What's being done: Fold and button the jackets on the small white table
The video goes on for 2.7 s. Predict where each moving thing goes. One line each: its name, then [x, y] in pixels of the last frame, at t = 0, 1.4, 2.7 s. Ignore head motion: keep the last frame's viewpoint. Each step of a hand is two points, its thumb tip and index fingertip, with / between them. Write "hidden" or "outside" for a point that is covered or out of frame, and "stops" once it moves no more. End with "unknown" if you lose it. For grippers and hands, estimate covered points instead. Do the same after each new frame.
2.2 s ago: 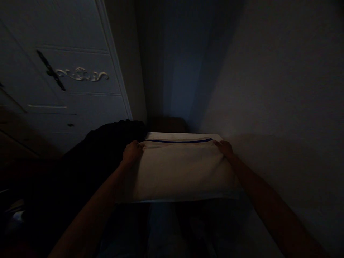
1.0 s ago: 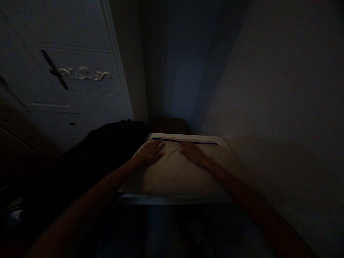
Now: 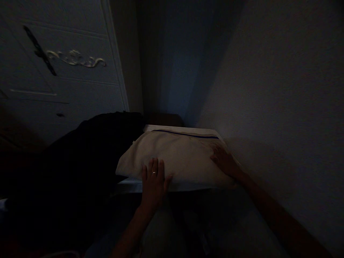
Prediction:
folded cream jacket with dark zipper: [177, 158] [207, 162] [210, 162]
left hand: [171, 178]/[164, 161] [192, 132]/[195, 130] [211, 188]/[208, 163]
right hand: [212, 157]/[211, 149] [206, 162]/[212, 149] [206, 128]/[206, 125]

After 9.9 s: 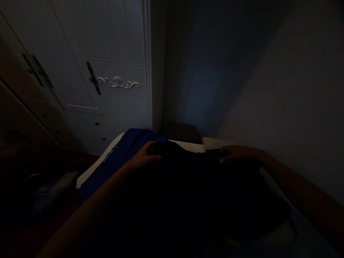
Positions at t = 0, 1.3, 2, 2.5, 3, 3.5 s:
black jacket with white sleeve stripes: [185, 197] [189, 197] [188, 206] [186, 188] [177, 161] [176, 179]
left hand: [160, 157]/[159, 145] [142, 152]/[143, 144] [121, 179]/[129, 175] [95, 102]/[94, 112] [116, 53]/[117, 67] [140, 119]/[140, 124]
right hand: [222, 162]/[220, 157] [244, 144]/[245, 131] [263, 126]/[260, 117] [337, 96]/[334, 102] [288, 82]/[288, 80] [213, 140]/[210, 141]

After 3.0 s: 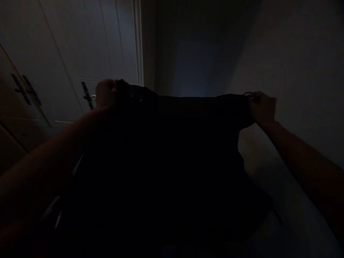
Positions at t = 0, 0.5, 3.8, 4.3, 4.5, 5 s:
black jacket with white sleeve stripes: [172, 168] [172, 188] [157, 202] [158, 205] [160, 214] [157, 208]
left hand: [117, 81]/[116, 90] [135, 133]/[134, 137] [153, 253]/outside unknown
right hand: [247, 99]/[248, 98] [202, 148]/[200, 148] outside outside outside [160, 177]/[159, 173]

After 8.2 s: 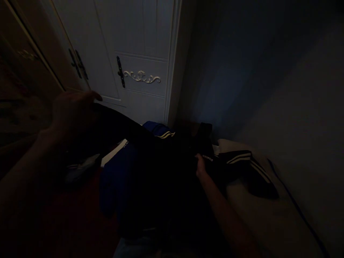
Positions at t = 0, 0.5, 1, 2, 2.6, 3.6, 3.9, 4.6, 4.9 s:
black jacket with white sleeve stripes: [172, 176] [176, 179] [177, 172] [178, 173] [179, 178] [182, 178] [184, 178] stops
left hand: [96, 105]/[93, 99] [168, 136]/[172, 124] [176, 131]/[175, 129] [185, 127]/[181, 125] [191, 152]/[192, 142] [191, 153]/[192, 143] [195, 150]/[194, 142] [196, 147]/[195, 140] [193, 165]/[192, 153]
right hand: [195, 155]/[194, 157] [193, 149]/[195, 145] [199, 131]/[200, 125] [202, 134]/[204, 129] [250, 163]/[246, 154] [279, 145]/[282, 145] [266, 154]/[264, 153] [194, 240]/[186, 208] [188, 200]/[184, 183]

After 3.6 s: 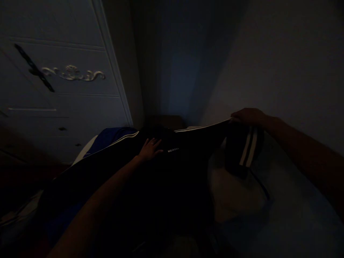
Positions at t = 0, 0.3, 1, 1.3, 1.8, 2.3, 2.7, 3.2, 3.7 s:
left hand: [162, 150]/[161, 140] [165, 146]/[164, 138] [166, 143]/[164, 136] [165, 163]/[162, 151] [151, 196]/[149, 195] [146, 195]/[144, 193] [141, 191]/[142, 183] [142, 190]/[143, 181] [140, 195]/[141, 186]
right hand: [229, 121]/[231, 121] [222, 131]/[221, 131] [178, 240]/[164, 212] [165, 202]/[159, 186] [164, 184]/[155, 177] [146, 188]/[148, 184] [146, 201]/[151, 194] [152, 239]/[156, 232] outside

